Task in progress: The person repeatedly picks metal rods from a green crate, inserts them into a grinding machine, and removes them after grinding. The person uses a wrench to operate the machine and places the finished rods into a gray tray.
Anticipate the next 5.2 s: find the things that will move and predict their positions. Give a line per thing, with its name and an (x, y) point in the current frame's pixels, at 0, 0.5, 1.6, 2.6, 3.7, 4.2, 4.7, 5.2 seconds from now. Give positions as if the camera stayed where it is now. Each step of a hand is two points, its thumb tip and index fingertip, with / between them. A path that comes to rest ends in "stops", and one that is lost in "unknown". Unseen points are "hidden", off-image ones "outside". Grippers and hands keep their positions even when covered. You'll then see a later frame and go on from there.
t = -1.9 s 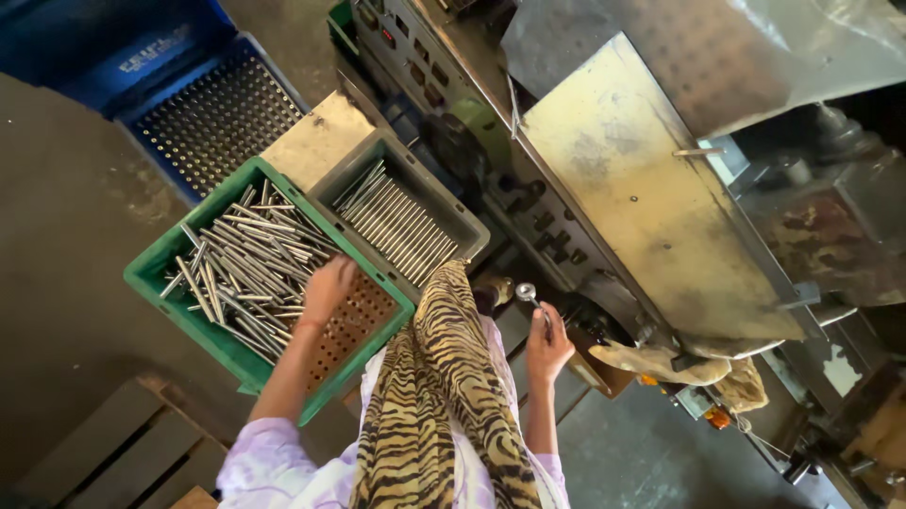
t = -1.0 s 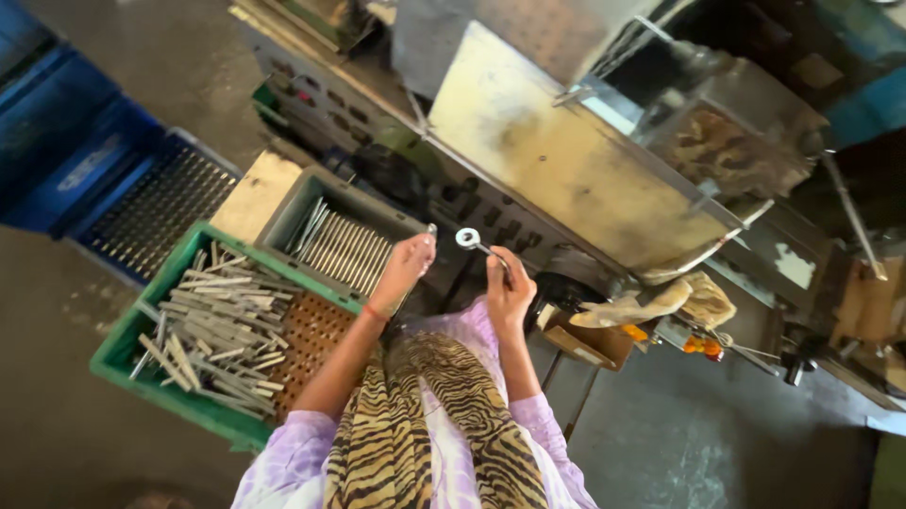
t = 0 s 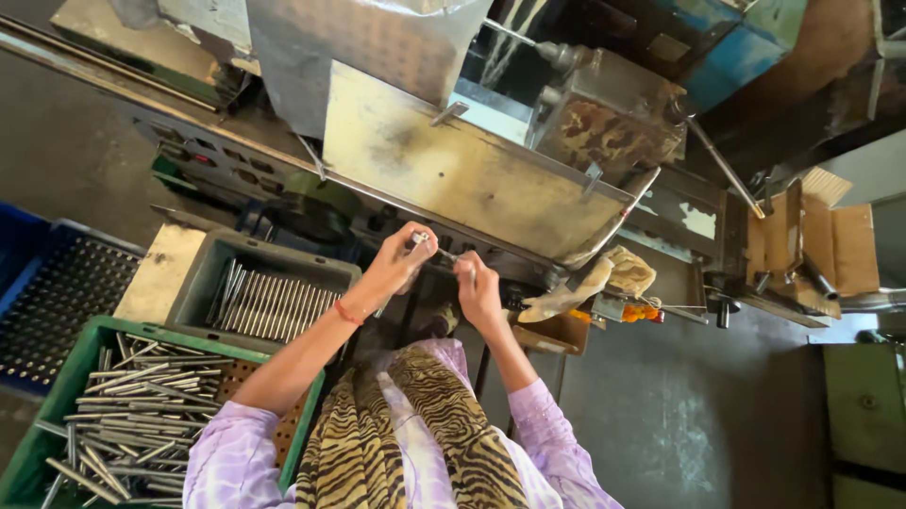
ring-shaped metal clamp wrench: (423, 240) (454, 239) (557, 49) (476, 22) (479, 22) (478, 24) (473, 23) (468, 21)
ring-shaped metal clamp wrench: hidden hidden (496, 12) (470, 12) (472, 15) (470, 17) (467, 20) (480, 17)
steel rod: (405, 263) (428, 266) (550, 100) (495, 44) stops
steel rod: (510, 33) (510, 33) (510, 33) (481, 52) (488, 49) (487, 50) (485, 52) (489, 46)
long steel lever: (723, 165) (723, 165) (725, 167) (694, 193) (700, 189) (702, 186) (704, 179) (705, 178)
left hand: (435, 244)/(431, 244) (472, 252)/(467, 245) (576, 52)/(566, 50) (504, 13)/(476, 5) (505, 11)/(472, 7) stops
right hand: (461, 260)/(459, 270) (480, 263)/(488, 260) (724, 129)/(720, 147) (743, 204)/(731, 222) (738, 212)/(728, 227) (741, 211)/(730, 225) (742, 207)/(731, 224) (731, 218)/(727, 226)

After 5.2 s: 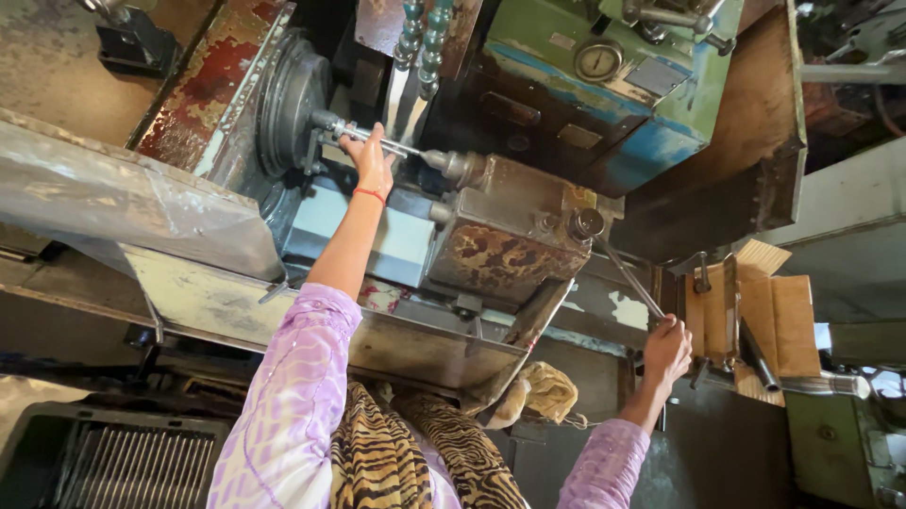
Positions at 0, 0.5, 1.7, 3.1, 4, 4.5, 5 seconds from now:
ring-shaped metal clamp wrench: (351, 130) (404, 175) (144, 444) outside outside outside outside
steel rod: (382, 143) (419, 226) (201, 423) outside (212, 480) (115, 507) (199, 486)
small metal snap gauge: (473, 321) (473, 321) (271, 420) outside outside (462, 326) (441, 341)
left hand: (382, 116)/(346, 111) (425, 184)/(421, 194) (141, 407)/(141, 377) outside (100, 478)/(125, 472) (74, 471)/(94, 474) (200, 461)/(192, 488)
right hand: (669, 319)/(668, 323) (546, 434)/(532, 431) (286, 397)/(279, 390) outside/(195, 506) (244, 500)/(254, 491) (449, 311)/(465, 315) (241, 471)/(242, 482)

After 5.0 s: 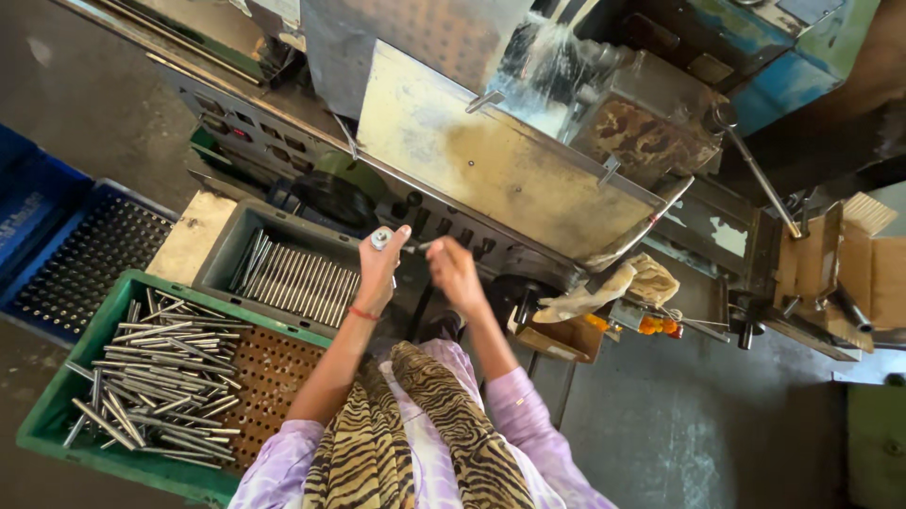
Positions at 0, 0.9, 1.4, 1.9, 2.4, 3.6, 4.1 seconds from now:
ring-shaped metal clamp wrench: (382, 239) (371, 255) (439, 213) (472, 263) (465, 279) (444, 283) (436, 291)
steel rod: (386, 263) (371, 259) (349, 271) (323, 291) stops
left hand: (406, 228)/(397, 247) (394, 231)/(380, 258) (356, 258)/(350, 255) (232, 380)/(223, 362) (234, 389)/(242, 373) (203, 383)/(203, 383) (221, 403)/(224, 381)
right hand: (434, 243)/(429, 256) (404, 254)/(402, 249) (468, 233)/(467, 226) (495, 277)/(495, 273) (486, 292)/(485, 286) (464, 295)/(464, 289) (456, 303)/(457, 296)

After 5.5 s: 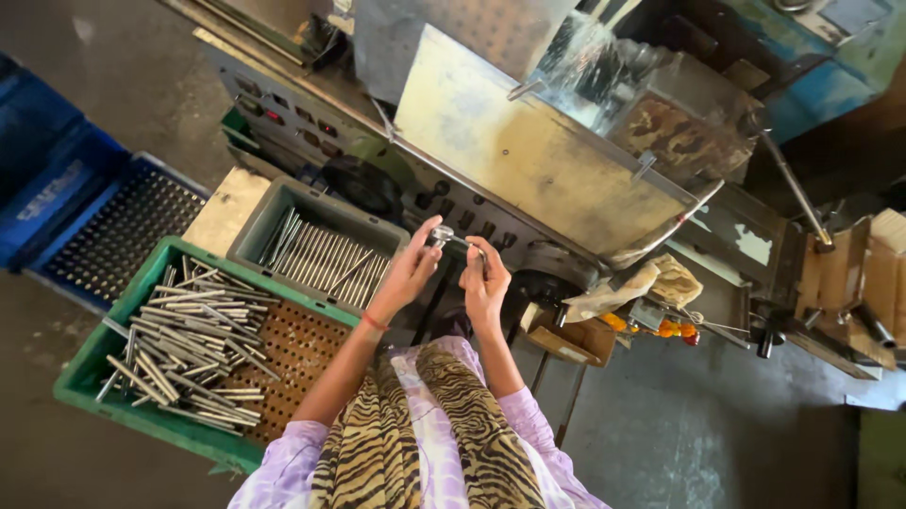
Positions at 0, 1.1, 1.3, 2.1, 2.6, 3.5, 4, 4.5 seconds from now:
ring-shaped metal clamp wrench: hidden hidden hidden (575, 2) (575, 2) (575, 14) (574, 9) outside
ring-shaped metal clamp wrench: (443, 235) (485, 220) (498, 218) (581, 153) (644, 43) (588, 19) (583, 13) hidden
steel rod: (428, 249) (464, 248) (484, 235) (562, 183) (621, 80) (595, 44) (598, 28) outside
steel rod: hidden hidden hidden hidden hidden (589, 54) (594, 34) (595, 33)
left hand: (437, 252)/(438, 222) (508, 229)/(499, 225) (527, 227)/(515, 220) (606, 158)/(596, 157) (666, 44)/(654, 43) (605, 10)/(585, 3) (610, 3)/outside outside
right hand: (472, 250)/(469, 241) (518, 238)/(521, 240) (528, 240)/(531, 243) (614, 197)/(622, 219) (763, 189)/(753, 193) (828, 212)/(815, 230) (815, 217)/(804, 238) (749, 300)/(739, 309)

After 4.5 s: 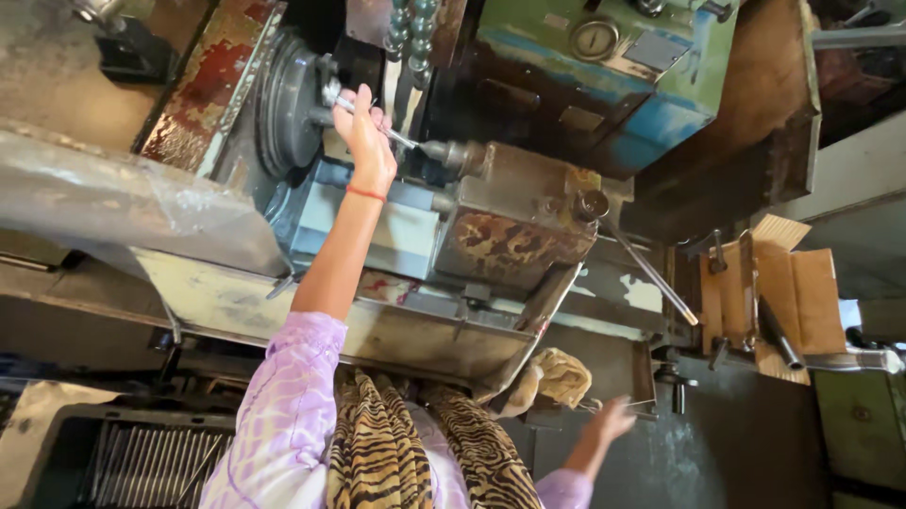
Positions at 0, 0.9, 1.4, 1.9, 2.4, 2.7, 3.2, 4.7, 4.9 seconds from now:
ring-shaped metal clamp wrench: (333, 95) (193, 389) (146, 476) outside (158, 502) outside (157, 437) outside outside
steel rod: (372, 123) (204, 416) (199, 463) (189, 485) (198, 505) (111, 477) (138, 476) outside outside
small metal snap gauge: (462, 310) (455, 295) (228, 456) (210, 505) (223, 498) (346, 429) (352, 371) (421, 328) (421, 328)
left hand: (364, 81)/(355, 95) (166, 374)/(213, 380) (131, 451)/(140, 426) (104, 476)/(101, 502) (188, 494)/(175, 492) outside/(13, 493) (193, 427)/(178, 432) (11, 479)/(16, 500) outside
right hand: (635, 385)/(629, 394) (442, 282)/(468, 290) (224, 453)/(238, 450) (200, 502)/(214, 489) (198, 497)/(222, 505) (339, 430)/(335, 428) (327, 386)/(320, 382) outside outside

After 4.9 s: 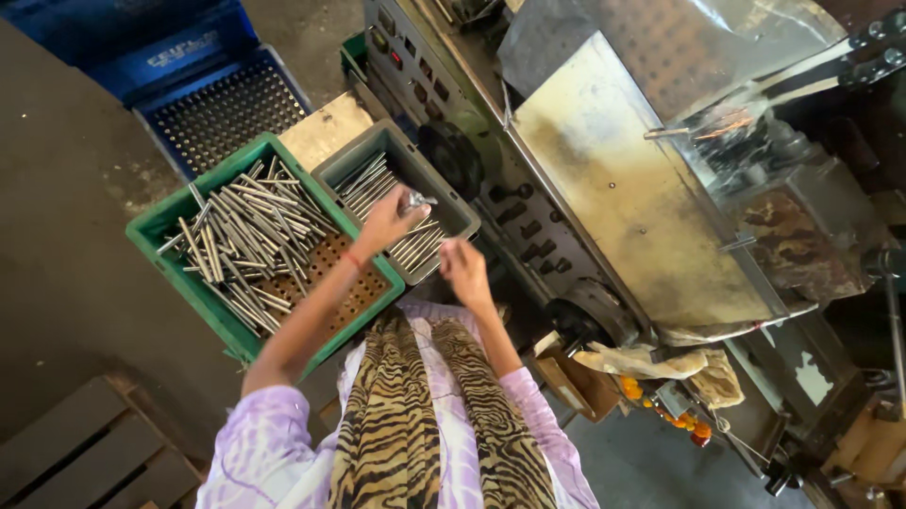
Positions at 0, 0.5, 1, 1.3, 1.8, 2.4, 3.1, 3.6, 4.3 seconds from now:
ring-shaped metal clamp wrench: (413, 202) (424, 219) (415, 213) (463, 182) (544, 269) (504, 256) (514, 287) (548, 251) (574, 249)
steel rod: (402, 213) (417, 228) (412, 218) (449, 221) hidden hidden hidden hidden hidden
steel rod: hidden hidden hidden hidden hidden (391, 247) (502, 285) (510, 277) (551, 263)
left hand: (432, 205)/(414, 201) (445, 211)/(436, 230) (436, 191)/(428, 216) (470, 211)/(457, 224) (309, 247)/(284, 249) (403, 246)/(406, 239) (515, 298)/(525, 276) (564, 265)/(558, 263) (600, 269)/(592, 258)
right hand: (444, 234)/(435, 238) (467, 216)/(456, 229) (456, 208)/(447, 207) (488, 196)/(487, 191) (562, 288)/(563, 284) (522, 275)/(524, 269) (538, 282)/(528, 301) (571, 286)/(569, 288) (590, 284)/(595, 284)

